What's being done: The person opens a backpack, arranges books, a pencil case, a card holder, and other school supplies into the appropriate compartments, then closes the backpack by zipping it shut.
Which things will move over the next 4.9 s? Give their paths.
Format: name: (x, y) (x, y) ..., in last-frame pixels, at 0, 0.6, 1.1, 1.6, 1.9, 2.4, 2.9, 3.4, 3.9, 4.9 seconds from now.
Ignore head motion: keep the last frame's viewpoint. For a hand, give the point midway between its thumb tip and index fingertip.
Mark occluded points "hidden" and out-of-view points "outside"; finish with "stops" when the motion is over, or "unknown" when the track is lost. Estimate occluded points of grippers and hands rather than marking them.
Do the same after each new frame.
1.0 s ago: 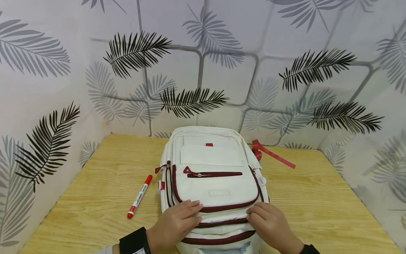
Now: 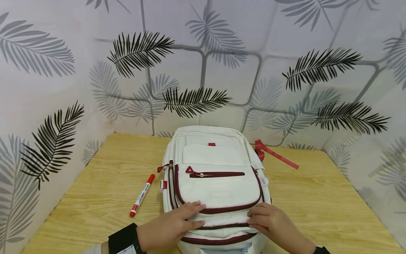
left hand: (199, 219) (171, 165) (170, 166) (169, 165) (170, 167) (171, 171) (173, 182) (174, 188) (178, 194) (171, 197)
right hand: (245, 217) (243, 206) (235, 195) (235, 195) (234, 194) (235, 194) (241, 190) (242, 188) (246, 185) (243, 183)

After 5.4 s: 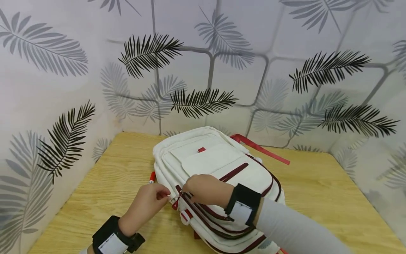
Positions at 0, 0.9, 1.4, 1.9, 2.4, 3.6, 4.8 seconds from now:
left hand: (173, 190) (179, 178) (179, 180) (180, 179) stops
right hand: (191, 193) (182, 202) (184, 201) (189, 204) (193, 211) (217, 229) (235, 242)

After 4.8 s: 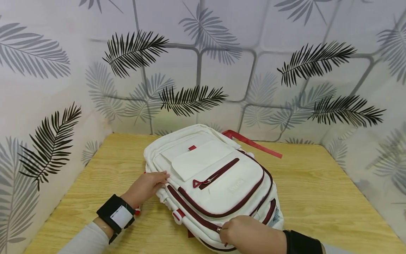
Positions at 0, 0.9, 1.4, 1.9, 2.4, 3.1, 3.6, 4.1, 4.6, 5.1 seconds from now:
left hand: (172, 176) (172, 178) (173, 177) (171, 179) (177, 180) (207, 213) (190, 203) (177, 191) (200, 208) (202, 213)
right hand: (225, 239) (239, 232) (251, 224) (259, 214) (259, 201) (260, 174) (260, 189) (252, 200) (238, 203) (214, 236)

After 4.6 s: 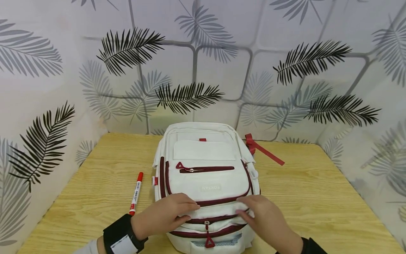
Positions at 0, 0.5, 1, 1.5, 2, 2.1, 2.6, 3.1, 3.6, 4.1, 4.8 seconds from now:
left hand: (196, 206) (198, 212) (199, 209) (197, 208) (196, 208) (196, 208) (194, 207) (194, 208) (194, 208) (193, 209) (185, 209)
right hand: (234, 201) (210, 235) (211, 230) (220, 224) (231, 221) (234, 220) (248, 214) (257, 211) (259, 204) (260, 197) (255, 193)

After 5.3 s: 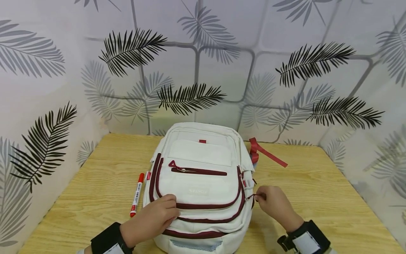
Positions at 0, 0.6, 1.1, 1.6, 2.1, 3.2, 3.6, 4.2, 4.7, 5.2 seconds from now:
left hand: (181, 211) (177, 210) (176, 210) (176, 210) (176, 211) (173, 210) (167, 197) (173, 192) (174, 195) (175, 195)
right hand: (253, 193) (249, 184) (249, 177) (247, 170) (246, 165) (244, 159) (244, 158) (237, 171) (240, 176) (241, 181)

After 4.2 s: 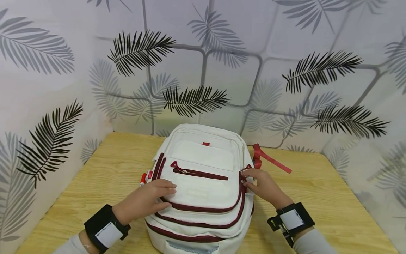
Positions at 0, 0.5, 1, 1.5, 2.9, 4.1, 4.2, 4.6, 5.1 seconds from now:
left hand: (176, 193) (177, 197) (178, 197) (178, 197) (179, 196) (188, 199) (189, 199) (190, 199) (202, 205)
right hand: (241, 175) (244, 180) (245, 185) (244, 189) (240, 206) (234, 213) (234, 213) (229, 213) (224, 212)

